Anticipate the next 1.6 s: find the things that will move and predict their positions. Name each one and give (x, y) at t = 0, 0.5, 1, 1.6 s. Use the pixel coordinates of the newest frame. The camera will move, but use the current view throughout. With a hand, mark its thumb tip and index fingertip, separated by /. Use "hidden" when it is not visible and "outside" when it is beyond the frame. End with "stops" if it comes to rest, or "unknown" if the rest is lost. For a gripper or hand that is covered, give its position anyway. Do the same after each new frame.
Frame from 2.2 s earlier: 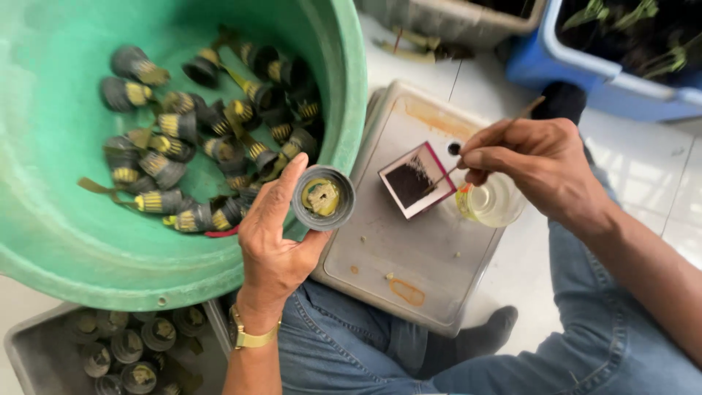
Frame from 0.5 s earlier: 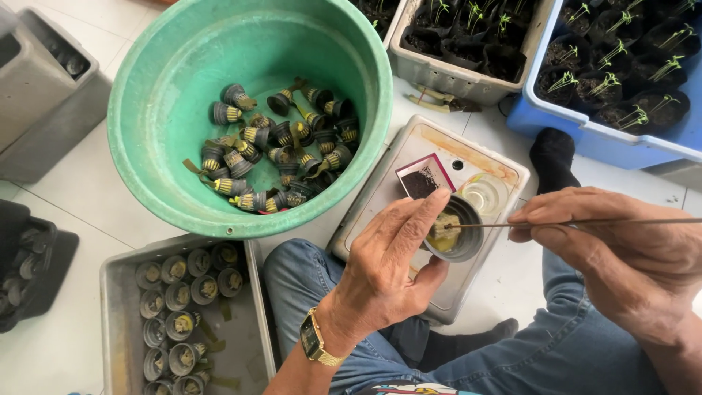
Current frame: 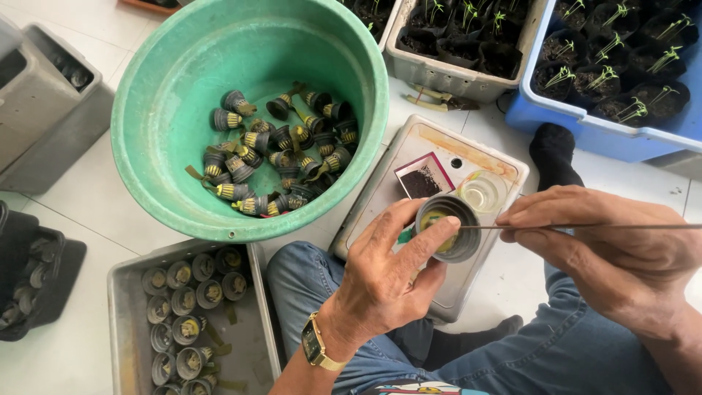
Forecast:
left hand: (435, 259)/(449, 218) (433, 259)/(443, 217) (434, 258)/(438, 208) (438, 260)/(441, 210)
right hand: (545, 228)/(525, 217) (529, 238)/(528, 224) (572, 221)/(556, 208) (541, 220)/(534, 208)

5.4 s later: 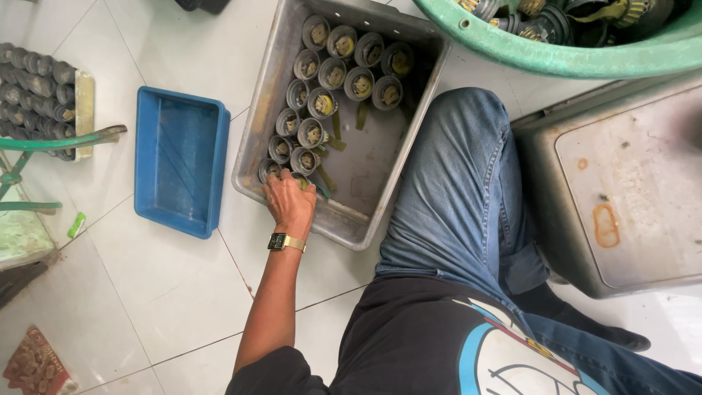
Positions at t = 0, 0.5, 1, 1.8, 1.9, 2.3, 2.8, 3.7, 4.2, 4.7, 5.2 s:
gray net pot with yellow sponge: (299, 182) (299, 177) (283, 207) stops
gray net pot with red wick: hidden hidden hidden (535, 51) (562, 40) outside outside outside outside outside outside
left hand: (313, 188)/(286, 174) (312, 189)/(293, 180) (383, 107)/(385, 98) (539, 37)/(541, 29) (561, 29)/(564, 19) outside outside outside outside outside outside

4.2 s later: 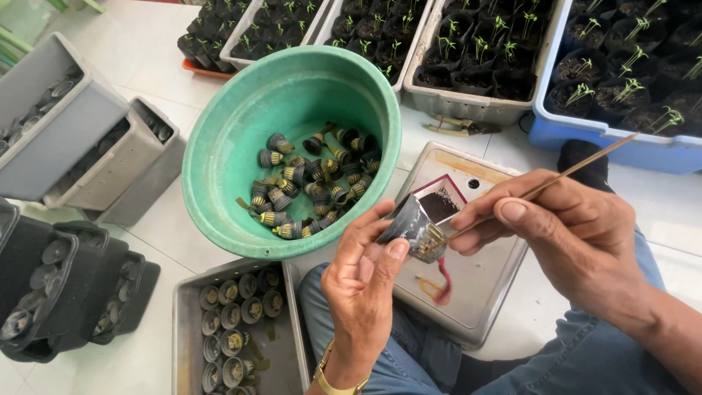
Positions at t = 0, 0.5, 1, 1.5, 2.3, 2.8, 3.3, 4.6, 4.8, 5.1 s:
gray net pot with red wick: (416, 228) (407, 231) (408, 236) (409, 238) (410, 238) (429, 239) (429, 240) (420, 228) stops
thin wooden stick: (540, 189) (556, 193) (551, 200) (547, 206) (544, 207) (558, 241) (549, 219) (541, 240) (542, 241) (535, 235)
left hand: (401, 245)/(397, 220) (397, 248)/(399, 214) (407, 250)/(405, 214) (435, 276)/(407, 215) (435, 279)/(385, 198) (422, 267)/(405, 192) (423, 274)/(408, 191) (432, 267)/(403, 188) stops
right hand: (517, 204)/(485, 201) (556, 198)/(525, 198) (551, 203)/(525, 199) (549, 205)/(523, 200) (520, 221)/(494, 217) (486, 258)/(473, 246) (484, 246)/(473, 240) (491, 249)/(467, 234) (490, 248)/(466, 237) (483, 242)/(465, 229)

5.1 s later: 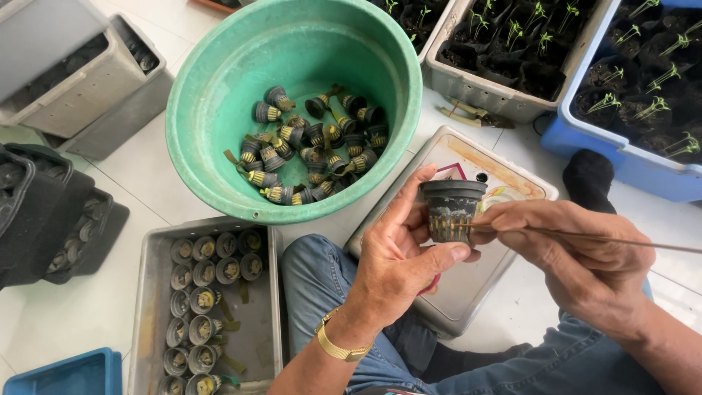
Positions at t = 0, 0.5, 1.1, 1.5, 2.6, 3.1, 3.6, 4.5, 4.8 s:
gray net pot with red wick: (452, 208) (449, 209) (450, 210) (449, 210) (447, 209) (449, 208) (462, 215) stops
thin wooden stick: (581, 236) (582, 229) (583, 232) (590, 240) (598, 238) (605, 246) (610, 249) (609, 242) (610, 249)
left hand: (462, 250)/(437, 164) (464, 255)/(432, 165) (468, 251)/(440, 167) (467, 248)/(438, 165) (464, 250)/(437, 165) (448, 219)/(443, 171) (448, 227)/(452, 171) (476, 254)/(451, 166) (477, 254)/(455, 171)
right hand: (519, 236)/(503, 219) (516, 231)/(502, 220) (517, 232)/(500, 217) (514, 234)/(498, 218) (514, 230)/(503, 215) (515, 235)/(504, 216) (518, 234)/(509, 217) (509, 236)/(503, 219) (504, 239)/(499, 225)

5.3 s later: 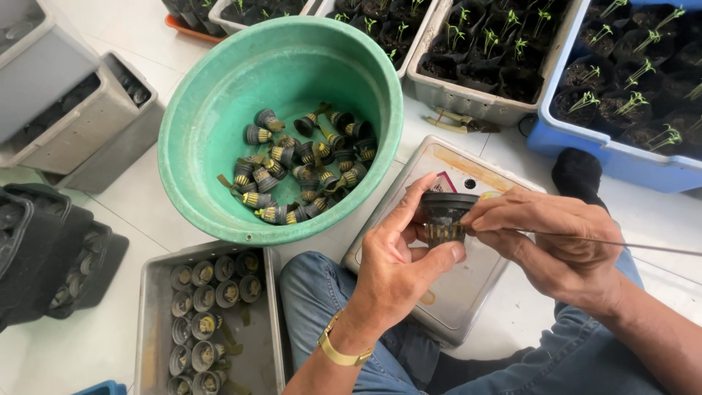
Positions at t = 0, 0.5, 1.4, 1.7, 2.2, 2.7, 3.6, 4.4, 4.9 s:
thin wooden stick: (584, 239) (591, 241) (583, 229) (584, 231) (583, 227) (587, 232) (570, 219) (571, 218) (565, 223)
left hand: (460, 251)/(436, 172) (462, 238)/(436, 163) (462, 234)/(436, 158) (461, 234)/(437, 159) (462, 236)/(439, 160) (460, 237)/(436, 163) (427, 201)/(438, 176) (436, 201)/(442, 178) (438, 200)/(440, 177)
right hand: (489, 230)/(482, 218) (484, 219)/(479, 209) (490, 221)/(482, 213) (491, 219)/(483, 209) (488, 221)/(479, 212) (488, 222)/(480, 213) (488, 221)/(477, 208) (486, 223)/(476, 214) (479, 233)/(469, 223)

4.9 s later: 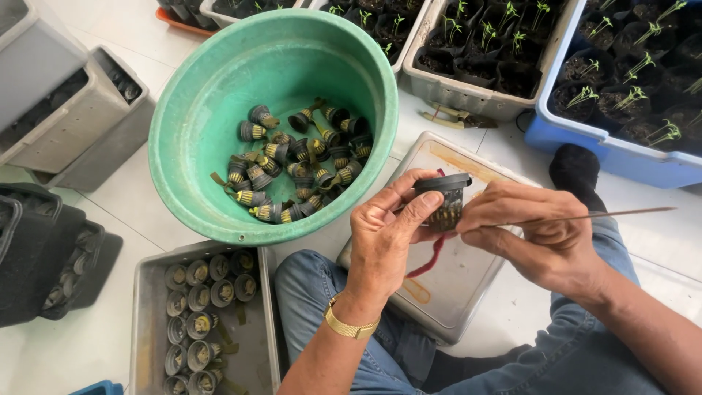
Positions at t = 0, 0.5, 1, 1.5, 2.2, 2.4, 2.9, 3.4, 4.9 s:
gray net pot with red wick: (443, 201) (430, 245) (425, 229) (444, 240) (447, 240) stops
thin wooden stick: (565, 218) (576, 214) (571, 231) (565, 259) (561, 260) (554, 260) (554, 254) (557, 243) (559, 229)
left hand: (434, 196)/(437, 172) (426, 266)/(404, 205) (418, 250)/(406, 197) (429, 263)/(427, 205) (437, 258)/(433, 206) stops
right hand: (477, 229)/(467, 219) (513, 229)/(497, 221) (502, 240)/(486, 226) (468, 257)/(463, 238) (465, 253)/(461, 231) (464, 253)/(459, 231) (467, 253)/(461, 230) (476, 252)/(464, 230) (484, 247)/(477, 229)

